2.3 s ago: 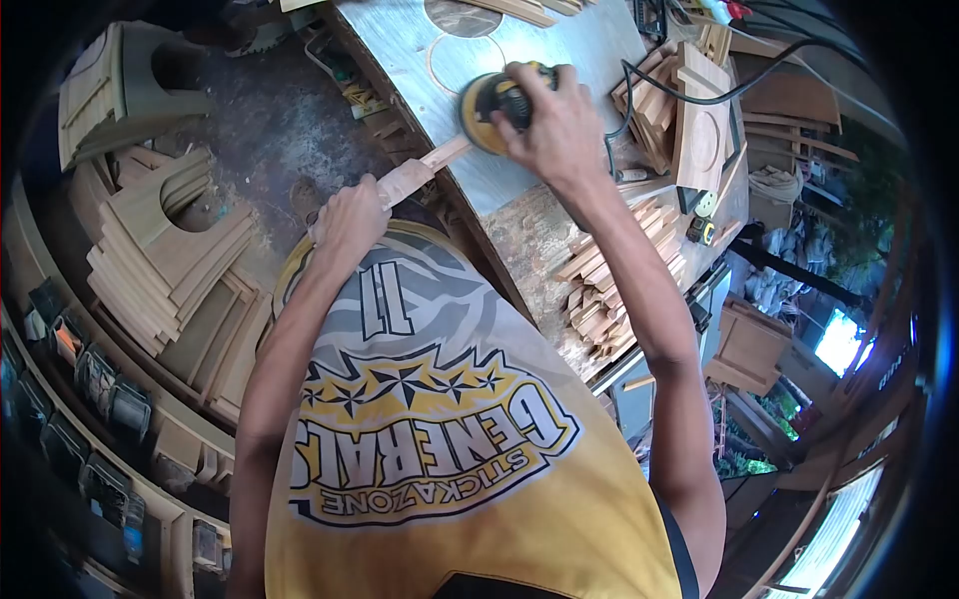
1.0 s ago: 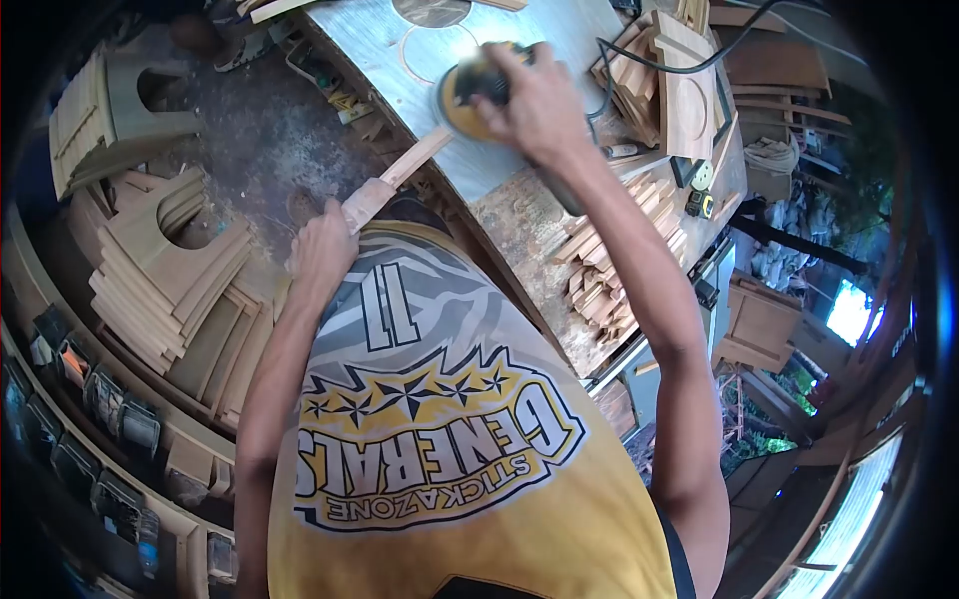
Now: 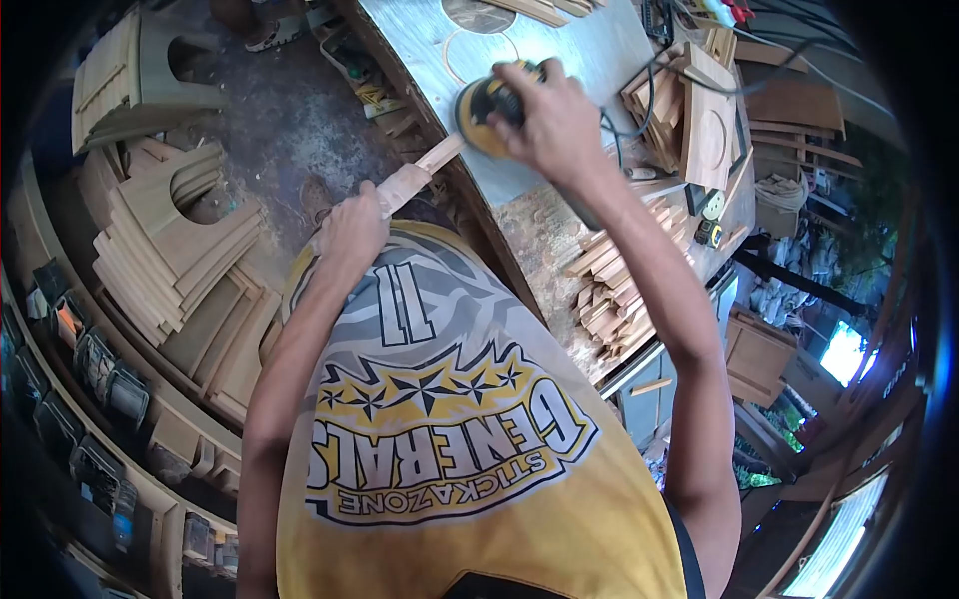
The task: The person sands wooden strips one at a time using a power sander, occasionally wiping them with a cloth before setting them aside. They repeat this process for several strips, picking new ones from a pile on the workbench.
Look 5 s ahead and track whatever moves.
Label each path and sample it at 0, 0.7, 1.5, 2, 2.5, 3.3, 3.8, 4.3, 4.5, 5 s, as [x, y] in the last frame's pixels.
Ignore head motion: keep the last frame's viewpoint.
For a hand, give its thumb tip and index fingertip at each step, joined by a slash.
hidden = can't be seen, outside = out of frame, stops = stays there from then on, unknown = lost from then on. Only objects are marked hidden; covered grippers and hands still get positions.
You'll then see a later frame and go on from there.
yellow and black power sander: [499, 112] [549, 72] [551, 74] [556, 83] [535, 87] [557, 91] [585, 93] stops
curved wooden strip: [442, 153] [386, 140] [384, 100] [408, 99] outside [394, 2] stops
curved wooden strip: hidden hidden hidden hidden hidden hidden hidden outside outside [506, 21]
pale pink cloth: [399, 189] [275, 251] [270, 230] [288, 219] [363, 44] outside outside [348, 40] [375, 97] [422, 140]
left hand: [373, 208]/[365, 196] [285, 244]/[262, 241] [273, 222]/[260, 211] [289, 215]/[273, 208] [385, 60]/[341, 45] outside outside [367, 7]/[337, 1] [373, 76]/[370, 65] [464, 160]/[458, 140]
right hand: [497, 116]/[494, 70] [556, 54]/[576, 21] [562, 60]/[581, 24] [564, 68]/[586, 34] [569, 87]/[589, 51] [589, 59]/[631, 36] [628, 10]/[671, 13] outside outside [496, 10]/[481, 1]

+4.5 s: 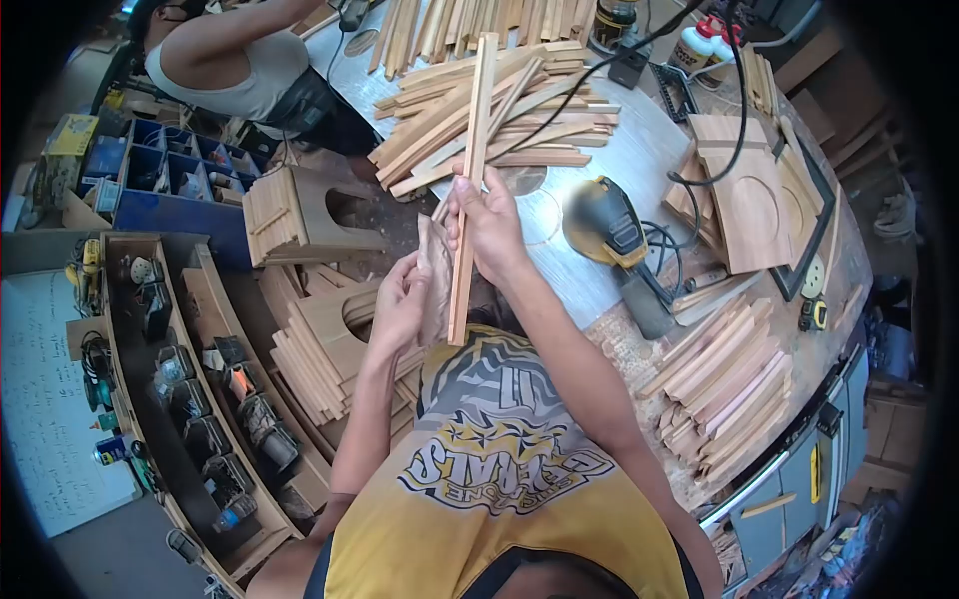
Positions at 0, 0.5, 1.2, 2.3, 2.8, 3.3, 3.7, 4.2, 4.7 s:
yellow and black power sander: [605, 222] [605, 222] [605, 222] [568, 243] [529, 270] [518, 287] [513, 286] [598, 201] [549, 251]
curved wooden strip: [474, 183] [479, 211] [498, 273] [538, 287] [513, 292] [533, 262] [529, 271] [552, 262] [527, 280]
pale pink cloth: [432, 277] [452, 307] [470, 362] [490, 337] [489, 317] [498, 313] [492, 321] [470, 326] [469, 322]
left hand: [422, 265]/[427, 253] [475, 318]/[483, 301] [457, 344]/[483, 329] [494, 352]/[489, 349] [492, 341]/[488, 338] [506, 335]/[498, 331] [496, 346]/[488, 344] [470, 350]/[468, 340] [463, 347]/[463, 336]
right hand: [457, 172]/[452, 168] [464, 209]/[461, 201] [494, 229]/[488, 234] [552, 242]/[559, 202] [516, 278]/[504, 250] [511, 304]/[490, 271] [508, 301]/[485, 271] [586, 208]/[591, 163] [533, 256]/[536, 216]

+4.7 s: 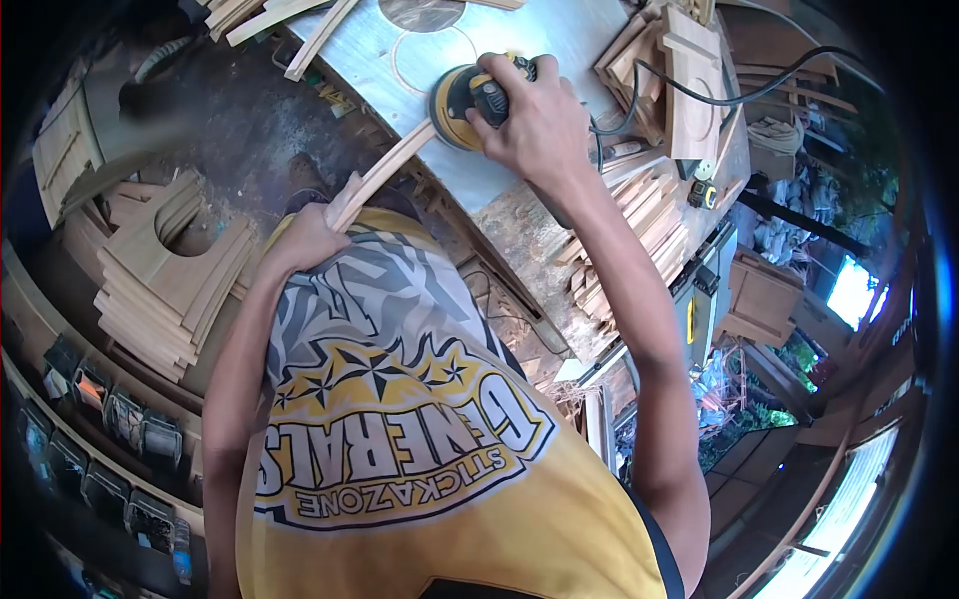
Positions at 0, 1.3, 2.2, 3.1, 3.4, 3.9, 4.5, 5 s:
yellow and black power sander: [477, 105] [544, 120] [419, 153] [520, 51] [536, 50] [536, 71] [524, 111] [530, 108]
curved wooden strip: [420, 138] [456, 130] [425, 142] [322, 68] [321, 68] [373, 76] [322, 27] [462, 111]
pale pink cloth: [343, 202] [329, 212] [364, 179] [112, 366] [128, 344] [151, 310] [205, 227] [403, 156]
left hand: [345, 237]/[335, 221] [335, 248]/[325, 239] [357, 220]/[351, 206] [138, 348]/[122, 350] [160, 333]/[140, 331] [184, 302]/[166, 292] [242, 256]/[225, 239] [405, 189]/[389, 190]
right hand: [473, 112]/[485, 61] [540, 106]/[568, 61] [425, 174]/[413, 131] [512, 36]/outside [521, 44]/outside [521, 65]/[546, 18] [516, 94]/[548, 49] [530, 105]/[559, 53]

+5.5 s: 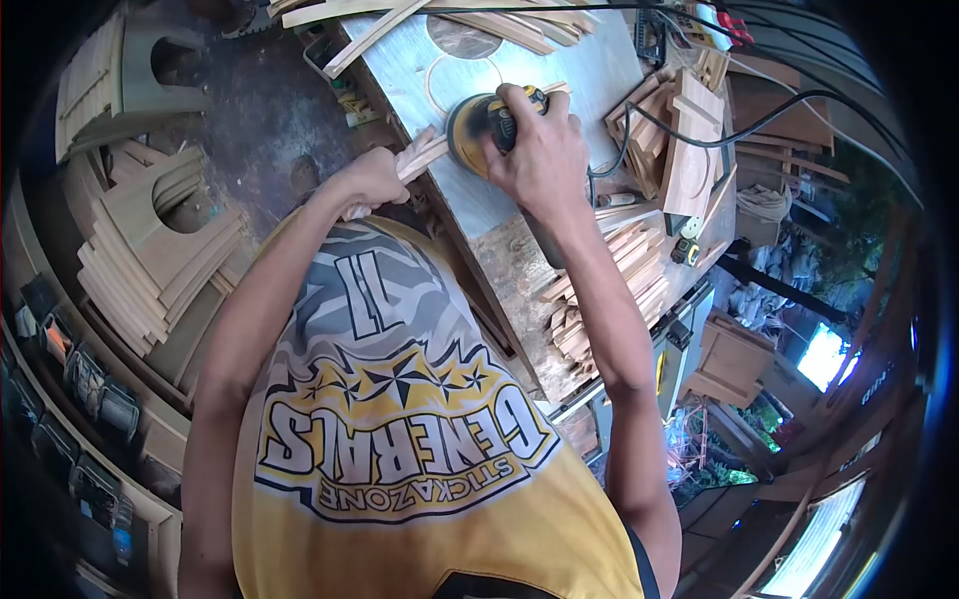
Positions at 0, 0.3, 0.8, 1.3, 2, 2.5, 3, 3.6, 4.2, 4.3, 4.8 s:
yellow and black power sander: [491, 132] [479, 131] [471, 141] [558, 89] [549, 91] [531, 141] [476, 137] [452, 128] [460, 120] [447, 123] [467, 123]
curved wooden strip: [441, 147] [431, 148] [485, 96] [348, 56] [553, 11] [458, 88] [424, 162] [411, 157] [418, 152] [407, 155] [422, 151]
pale pink cloth: [411, 159] [409, 155] [404, 148] [209, 201] [131, 153] [358, 145] [401, 170] [393, 153] [397, 143] stops
left hand: [398, 195]/[387, 189] [397, 194]/[387, 189] [397, 185]/[380, 182] [225, 221]/[216, 208] [153, 188]/[136, 163] [378, 192]/[353, 186] [395, 203]/[377, 199] [380, 188]/[368, 184] [375, 179]/[362, 172] stops
right hand: [486, 138]/[498, 94] [480, 140]/[484, 97] [472, 152]/[476, 110] [550, 69]/[584, 41] [539, 72]/[573, 41] [529, 143]/[555, 98] [474, 148]/[480, 99] [455, 134]/[454, 94] [460, 124]/[466, 76] [448, 125]/[449, 75] [464, 123]/[474, 76]

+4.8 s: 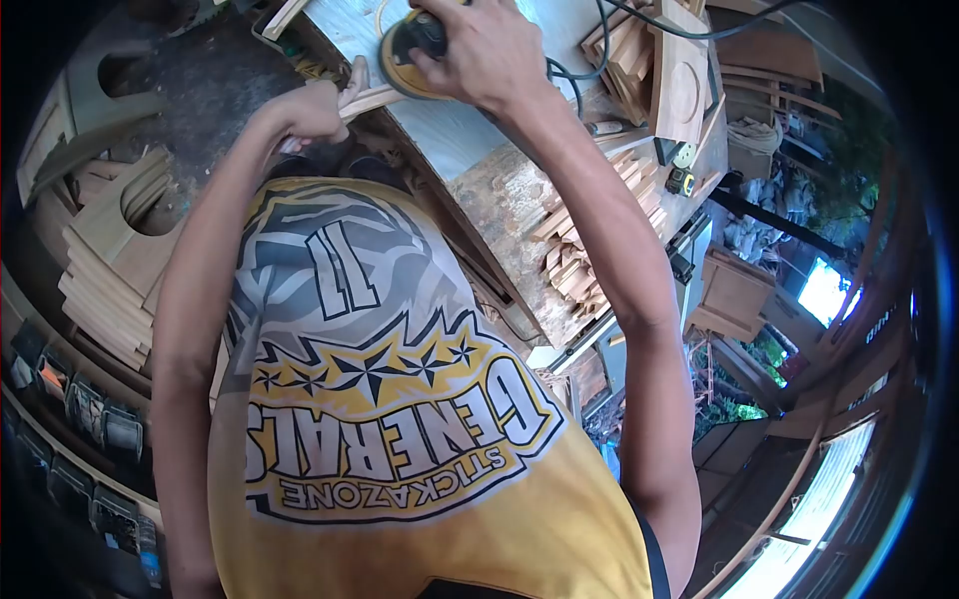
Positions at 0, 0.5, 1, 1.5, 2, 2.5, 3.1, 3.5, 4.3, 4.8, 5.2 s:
yellow and black power sander: [423, 52] [491, 53] [512, 39] [504, 34] [474, 83] [429, 54] [432, 97] [441, 90] [533, 85] [529, 31] [559, 67]
curved wooden strip: [381, 96] [421, 91] [301, 35] outside [404, 91] [382, 95] [382, 99] [388, 94] [311, 130] [323, 42] [348, 44]
pale pink cloth: [351, 87] [338, 104] [108, 224] [91, 195] [356, 90] [352, 82] [356, 86] [356, 79] [195, 186] [53, 244] [64, 122]
left hand: [330, 129]/[316, 128] [324, 148]/[314, 141] [136, 262]/[126, 208] [132, 232]/[121, 171] [335, 124]/[322, 119] [331, 126]/[311, 127] [327, 128]/[310, 127] [323, 127]/[307, 122] [199, 232]/[193, 220] [70, 304]/[58, 241] [77, 127]/[74, 113]
right hand: [419, 53]/[423, 2] [493, 50]/[511, 7] [511, 22]/outside [502, 22]/outside [486, 94]/[493, 36] [430, 60]/[421, 13] [439, 107]/[427, 59] [449, 94]/[434, 55] [532, 88]/[536, 47] [530, 19]/[559, 3] [524, 81]/[529, 52]

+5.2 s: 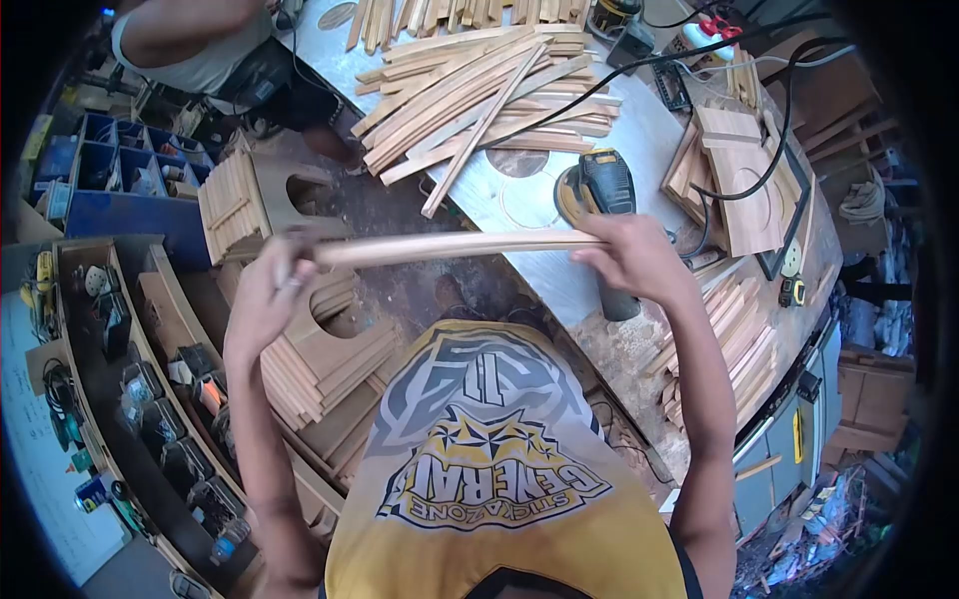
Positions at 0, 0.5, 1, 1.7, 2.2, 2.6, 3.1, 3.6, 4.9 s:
yellow and black power sander: [598, 190] [598, 190] [598, 190] [598, 190] [598, 190] [598, 190] [607, 236] [530, 245] [528, 237]
curved wooden strip: [462, 244] [513, 188] [538, 284] [532, 309] [523, 230] [549, 203] [514, 270] [530, 257] [523, 259]
pale pink cloth: [300, 250] [461, 243] [476, 287] [473, 311] [467, 300] [506, 290] [464, 337] [474, 286] [442, 314]
left hand: [313, 259]/[304, 245] [477, 242]/[481, 234] [467, 270]/[498, 247] [435, 284]/[502, 267] [415, 268]/[486, 273] [507, 307]/[501, 285] [477, 342]/[453, 339] [451, 296]/[451, 282] [420, 323]/[417, 308]
right hand: [575, 250]/[581, 225] [525, 246]/[490, 247] [554, 230]/[512, 261] [539, 233]/[502, 258] [504, 286]/[499, 299] [543, 290]/[536, 278] [614, 228]/[605, 182] [557, 232]/[554, 190] [562, 210]/[566, 164]

